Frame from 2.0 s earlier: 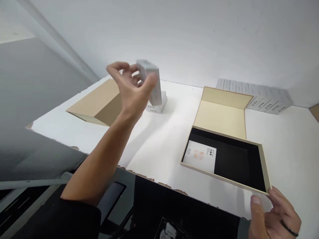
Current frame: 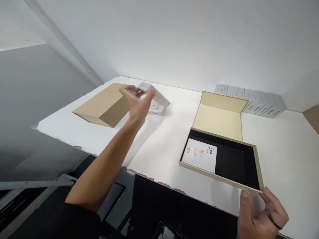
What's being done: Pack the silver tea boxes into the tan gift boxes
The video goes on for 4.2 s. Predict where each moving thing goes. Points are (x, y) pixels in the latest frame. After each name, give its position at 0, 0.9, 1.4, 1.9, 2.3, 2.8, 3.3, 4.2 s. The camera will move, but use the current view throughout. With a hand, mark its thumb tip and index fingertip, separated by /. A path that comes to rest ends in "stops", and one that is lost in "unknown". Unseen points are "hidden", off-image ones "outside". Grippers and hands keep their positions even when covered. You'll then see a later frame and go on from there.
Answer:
silver tea box: (155, 96) (232, 166) (232, 166) hidden hidden hidden hidden hidden
silver tea box: (157, 110) (157, 110) (154, 101) (235, 159) (239, 166) (235, 166) (235, 164) (232, 164)
left hand: (156, 90)/(139, 86) (204, 115)/(199, 109) (159, 98)/(142, 91) (258, 184)/(255, 167) (226, 188)/(225, 152) (202, 177)/(211, 152) (199, 178)/(214, 157) (203, 178)/(215, 155)
right hand: (237, 191)/(263, 191) (248, 196)/(270, 195) (243, 193)/(267, 194) (245, 196)/(264, 195) (245, 194)/(262, 191) (228, 187)/(218, 157) (230, 182)/(222, 166) (222, 182)/(220, 163)

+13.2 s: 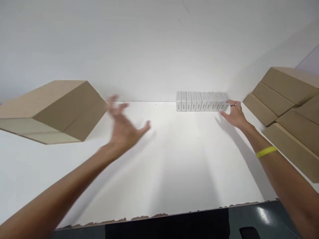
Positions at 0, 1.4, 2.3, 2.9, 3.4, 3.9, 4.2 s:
bunch of silver tea boxes: (186, 101) (177, 100) (178, 100) (179, 102) (176, 113) (158, 144) (135, 155)
bunch of silver tea boxes: (221, 102) (215, 100) (215, 101) (219, 100) (220, 100) stops
left hand: (150, 126)/(124, 104) (178, 107)/(163, 96) (185, 108)/(170, 98) (184, 111)/(170, 100) (179, 126)/(166, 109) (160, 167)/(148, 138) (139, 169)/(146, 140)
right hand: (219, 111)/(225, 103) (209, 108)/(219, 99) (210, 108)/(220, 100) (212, 108)/(221, 100) (216, 109)/(225, 99) stops

